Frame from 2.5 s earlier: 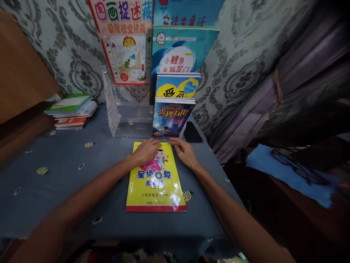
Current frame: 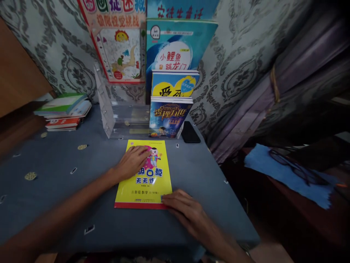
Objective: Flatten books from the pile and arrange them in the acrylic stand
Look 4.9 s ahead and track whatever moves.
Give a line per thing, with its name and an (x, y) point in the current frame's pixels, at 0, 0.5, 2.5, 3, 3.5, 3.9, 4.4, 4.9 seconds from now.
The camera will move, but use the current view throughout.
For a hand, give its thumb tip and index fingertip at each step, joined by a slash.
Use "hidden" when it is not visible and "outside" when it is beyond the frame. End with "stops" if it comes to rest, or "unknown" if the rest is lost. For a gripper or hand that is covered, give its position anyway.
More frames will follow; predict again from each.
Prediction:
yellow math workbook: (145, 171) (145, 171) (145, 171) (145, 171) (142, 171) (132, 177) (133, 177) (125, 173)
left hand: (147, 159)/(152, 153) (146, 153)/(150, 149) (138, 145)/(143, 146) (139, 145)/(143, 147) (146, 153)/(149, 148) (137, 158)/(143, 153) (157, 166)/(147, 159) (151, 172)/(147, 168)
right hand: (169, 209)/(158, 203) (168, 200)/(157, 199) unknown

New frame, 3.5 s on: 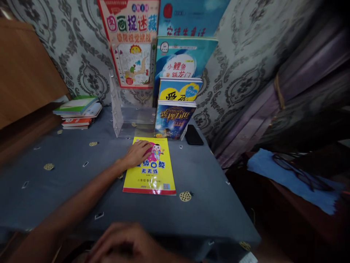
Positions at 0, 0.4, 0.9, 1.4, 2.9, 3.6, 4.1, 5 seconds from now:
yellow math workbook: (150, 164) (141, 168) (140, 169) (132, 164) (132, 162) (142, 167) stops
left hand: (152, 152)/(154, 147) (143, 156)/(149, 151) (161, 164)/(153, 157) (156, 169)/(152, 165) (155, 169)/(153, 166) (144, 204)/(149, 186) (145, 200)/(150, 196) (146, 200)/(148, 198)
right hand: (108, 233)/(99, 248) (163, 152)/(157, 148) (166, 152)/(160, 143) (165, 154)/(158, 149) (158, 157)/(154, 153) (165, 145)/(162, 142) (164, 146)/(161, 143) (151, 172)/(147, 168)

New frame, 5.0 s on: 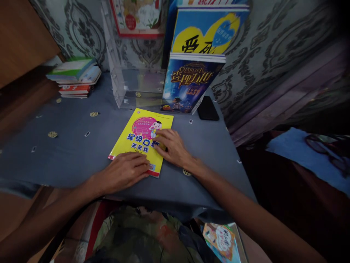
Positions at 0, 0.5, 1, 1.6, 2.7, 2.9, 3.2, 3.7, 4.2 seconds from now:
yellow math workbook: (144, 140) (144, 141) (143, 143) (145, 138) (162, 129) (162, 131) (157, 126) (150, 126) (149, 122)
left hand: (148, 171)/(150, 169) (138, 131)/(138, 122) (136, 121)/(136, 115) (132, 111)/(133, 112) (138, 102)/(146, 116) (141, 100)/(148, 115) (132, 91)/(142, 106) (122, 91)/(132, 108) (128, 95)/(134, 104)
right hand: (154, 145)/(151, 141) (149, 154)/(151, 135) (158, 133)/(163, 122) (162, 127)/(168, 118) (194, 105)/(187, 121) (193, 107)/(185, 120) (168, 126)/(169, 117) (161, 136)/(161, 122) (164, 129)/(163, 119)

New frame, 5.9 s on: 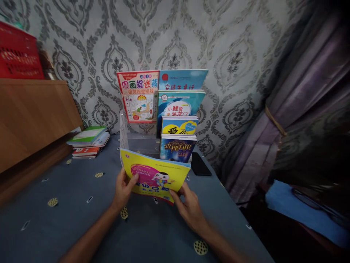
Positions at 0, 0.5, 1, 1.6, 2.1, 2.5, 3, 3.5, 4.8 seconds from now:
yellow math workbook: (154, 180) (155, 180) (157, 184) (140, 170) (139, 164) (140, 168) stops
left hand: (138, 173)/(136, 168) (140, 177)/(138, 175) (137, 177)/(138, 179) (123, 161)/(126, 159) (130, 167)/(128, 164) (131, 170)/(126, 163) stops
right hand: (171, 190)/(170, 187) (171, 192)/(169, 188) (171, 196)/(168, 191) (158, 179)/(159, 171) (154, 171)/(154, 168) (155, 176)/(155, 174) (156, 177)/(155, 176) stops

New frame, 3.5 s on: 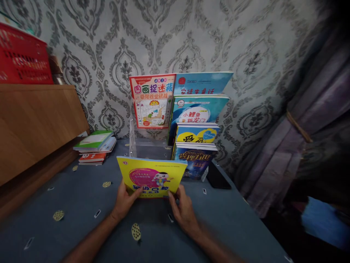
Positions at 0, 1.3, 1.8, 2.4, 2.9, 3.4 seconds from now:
yellow math workbook: (151, 180) (150, 180) (150, 178) (150, 176) (148, 177) (146, 175)
left hand: (141, 186)/(133, 178) (141, 185)/(135, 177) (140, 184)/(133, 176) (137, 185)/(135, 176) (134, 187)/(136, 179) (132, 183)/(134, 176)
right hand: (170, 193)/(169, 192) (169, 192)/(169, 192) (172, 185)/(170, 180) (170, 182)/(169, 180) (168, 181)/(168, 181) (167, 183)/(168, 185)

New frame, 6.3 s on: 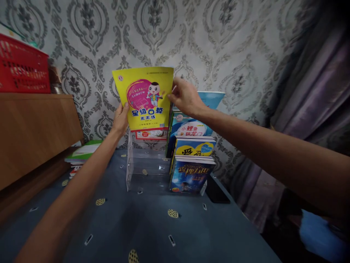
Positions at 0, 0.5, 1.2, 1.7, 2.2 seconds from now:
yellow math workbook: (145, 101) (150, 103) (149, 114) stops
left hand: (128, 102)/(132, 99) (130, 102)/(133, 103) (134, 109)/(135, 108) (133, 106)/(136, 107) (133, 106)/(138, 107)
right hand: (166, 96)/(166, 91) (172, 91)/(172, 91) (175, 99)/(170, 97) (172, 92)/(168, 87) (175, 92)/(166, 90)

